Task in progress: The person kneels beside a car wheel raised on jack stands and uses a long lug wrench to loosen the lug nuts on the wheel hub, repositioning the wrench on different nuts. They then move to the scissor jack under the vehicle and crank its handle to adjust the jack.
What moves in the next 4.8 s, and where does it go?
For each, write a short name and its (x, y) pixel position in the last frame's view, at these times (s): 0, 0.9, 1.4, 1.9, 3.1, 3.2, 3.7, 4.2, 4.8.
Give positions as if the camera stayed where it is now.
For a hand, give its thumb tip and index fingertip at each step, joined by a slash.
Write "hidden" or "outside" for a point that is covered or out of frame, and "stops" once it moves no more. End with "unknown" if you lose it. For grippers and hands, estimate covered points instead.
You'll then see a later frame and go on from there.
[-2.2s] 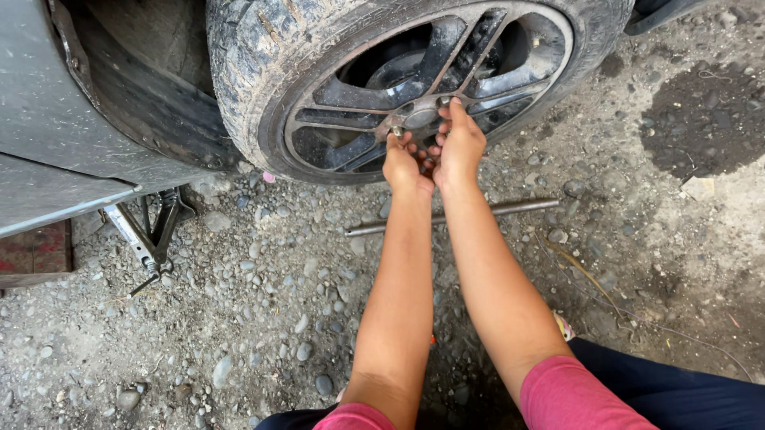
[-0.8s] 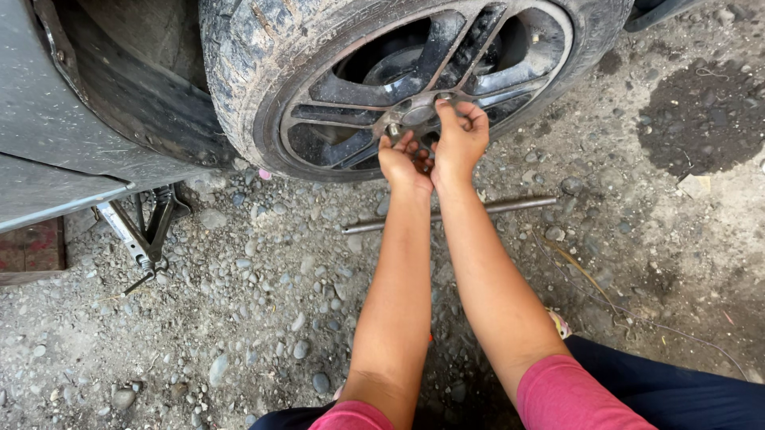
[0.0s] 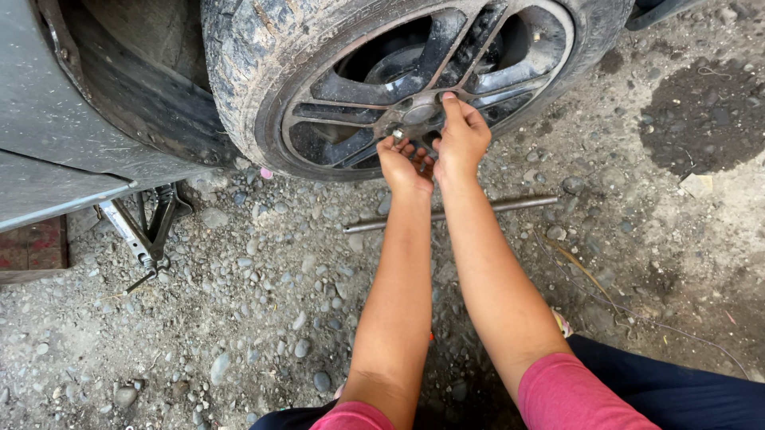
chrome lug nut: (397, 135) (388, 126) (389, 126) (392, 125) (397, 125) (397, 125) (365, 179) hidden hidden
chrome lug nut: (446, 97) (445, 93) (445, 94) (448, 93) (444, 96) (443, 109) (460, 206) (399, 201) (420, 208)
left hand: (385, 138)/(403, 139) (377, 132)/(390, 134) (379, 132)/(391, 131) (383, 130)/(396, 132) (388, 130)/(399, 132) (389, 129)/(400, 132) (356, 162)/(357, 174) (395, 232)/(387, 225) (419, 296)/(416, 294)
right hand: (450, 95)/(446, 107) (452, 95)/(447, 108) (448, 98)/(450, 108) (448, 96)/(455, 105) (450, 94)/(449, 107) (450, 97)/(451, 109) (479, 179)/(475, 183) (388, 201)/(398, 190) (419, 175)/(408, 189)

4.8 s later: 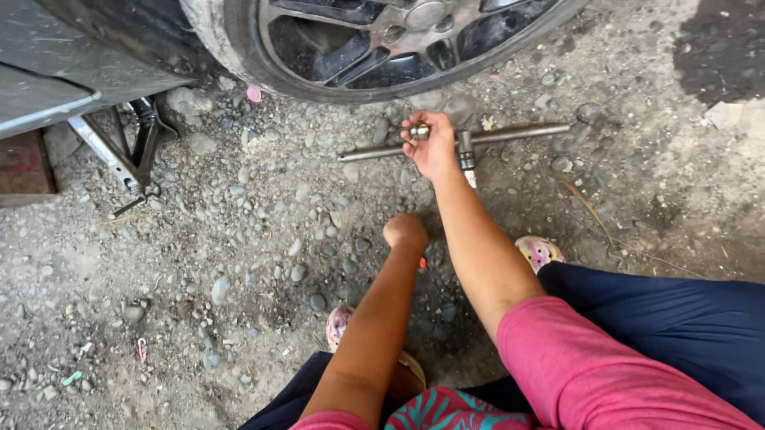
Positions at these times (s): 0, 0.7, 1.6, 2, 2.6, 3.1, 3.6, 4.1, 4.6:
T-handle lug wrench: (458, 141) (451, 142) (547, 186) (652, 217) (707, 214) stops
chrome lug nut: hidden hidden (438, 198) (523, 179) (585, 219) (562, 199) (580, 191) stops
chrome lug nut: (420, 131) hidden hidden hidden (610, 211) (638, 194) stops
chrome lug nut: hidden hidden hidden hidden hidden hidden (579, 215) (648, 202) (646, 198)
left hand: (415, 227)/(412, 225) (387, 230)/(386, 228) (442, 202)/(434, 194) (532, 187)/(518, 176) (585, 215)/(570, 207) (570, 206)/(555, 195) (567, 213)/(558, 204) (568, 214)/(570, 200) (570, 204)/(579, 187)
right hand: (419, 91)/(407, 108) (482, 144)/(479, 130) (591, 253)/(606, 250) (647, 301)/(661, 304) (621, 204)/(609, 192) (628, 195)/(640, 178) (575, 226)/(587, 211) (587, 218)/(602, 197) (627, 210)/(649, 200)

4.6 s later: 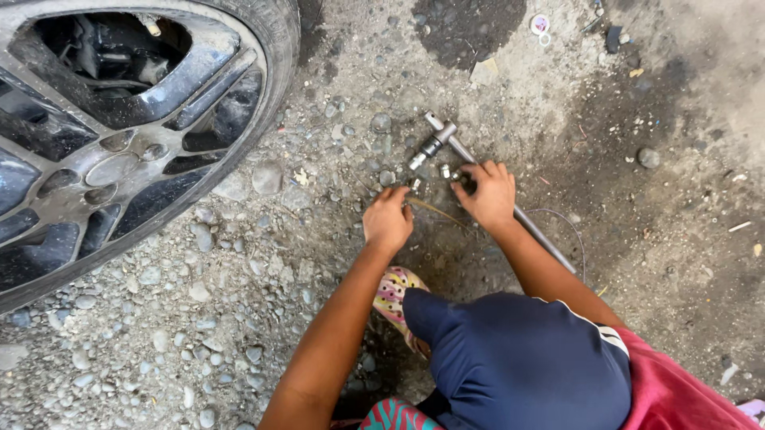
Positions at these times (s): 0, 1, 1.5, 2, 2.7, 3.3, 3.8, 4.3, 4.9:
left hand: (408, 206)/(407, 188) (433, 178)/(439, 172) (429, 181)/(437, 168) (387, 211)/(381, 194) outside outside outside/(8, 394) outside outside
right hand: (455, 186)/(465, 170) (458, 175)/(462, 169) (478, 200)/(485, 184) (453, 193)/(469, 187) (195, 321)/(192, 314) (77, 396)/(80, 376) outside outside outside

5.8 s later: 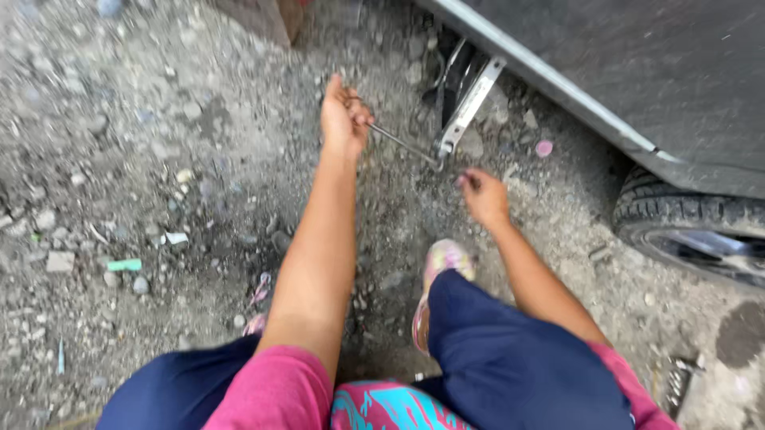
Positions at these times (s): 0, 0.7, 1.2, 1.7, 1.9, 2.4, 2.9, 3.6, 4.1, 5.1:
thin metal jack crank rod: (400, 143) (488, 164) (483, 180) (504, 208) (472, 178) (412, 149) (403, 135) (458, 172) (467, 178) (386, 109)
left hand: (338, 60)/(357, 82) (609, 170)/(589, 157) (580, 153)/(543, 138) (482, 129)/(472, 127) (425, 144)/(418, 131) (369, 108)/(372, 106) (366, 92)/(339, 75) (387, 109)/(386, 120) (372, 122)/(377, 137) (316, 39)/(353, 44)
right hand: (449, 166)/(455, 157) (643, 166)/(627, 162) (549, 184)/(559, 162) (501, 208)/(511, 208) (472, 178)/(498, 169) (446, 165)/(459, 155) (361, 80)/(366, 129) (540, 159)/(527, 185) (536, 180)/(529, 164) (384, 107)/(385, 81)

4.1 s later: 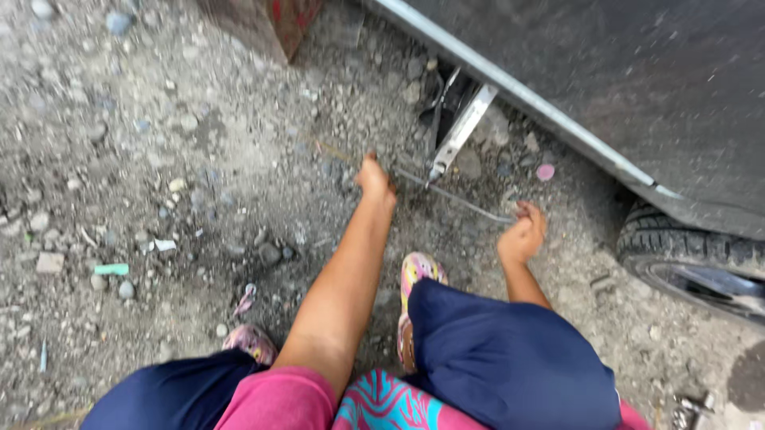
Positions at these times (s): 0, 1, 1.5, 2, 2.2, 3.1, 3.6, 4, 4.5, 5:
thin metal jack crank rod: (457, 198) (365, 126) (329, 99) (496, 208) (473, 205) (422, 182) (491, 185) (404, 120) (441, 165) (473, 203)
left hand: (367, 138)/(374, 153) (306, 57)/(346, 62) (276, 64)/(319, 73) (367, 107)/(370, 110) (410, 135)/(404, 135) (326, 127)/(360, 141) (479, 185)/(446, 163) (361, 108)/(387, 93) (362, 111)/(416, 104) (354, 115)/(376, 125)
right hand: (529, 203)/(524, 187) (365, 126)/(369, 100) (293, 84)/(312, 99) (577, 204)/(552, 233) (563, 202)/(547, 224) (500, 168)/(490, 159) (554, 194)/(535, 186) (410, 131)/(419, 121) (417, 139)/(432, 136) (541, 209)/(532, 197)

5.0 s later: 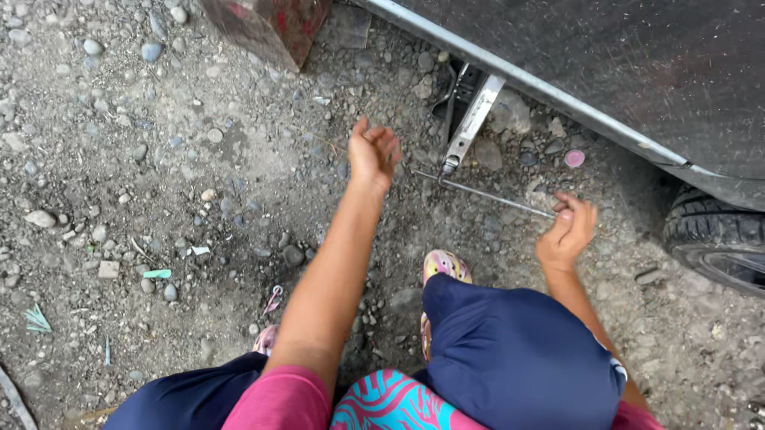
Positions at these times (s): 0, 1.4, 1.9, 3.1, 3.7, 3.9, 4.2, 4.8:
thin metal jack crank rod: (488, 196) (406, 159) (453, 157) (442, 178) (475, 175) (438, 167) (414, 129) (440, 144)
left hand: (365, 116)/(388, 123) (289, 94)/(340, 72) (311, 81)/(354, 80) (341, 123)/(379, 138) (432, 135)/(430, 144) (416, 114)/(417, 125) (362, 56)/(393, 62) (326, 100)/(386, 77)
right hand: (562, 198)/(552, 185) (333, 87)/(332, 72) (463, 126)/(460, 125) (508, 161)/(498, 154) (543, 191)/(538, 179) (524, 143)/(512, 137) (478, 106)/(465, 111) (369, 102)/(392, 101)

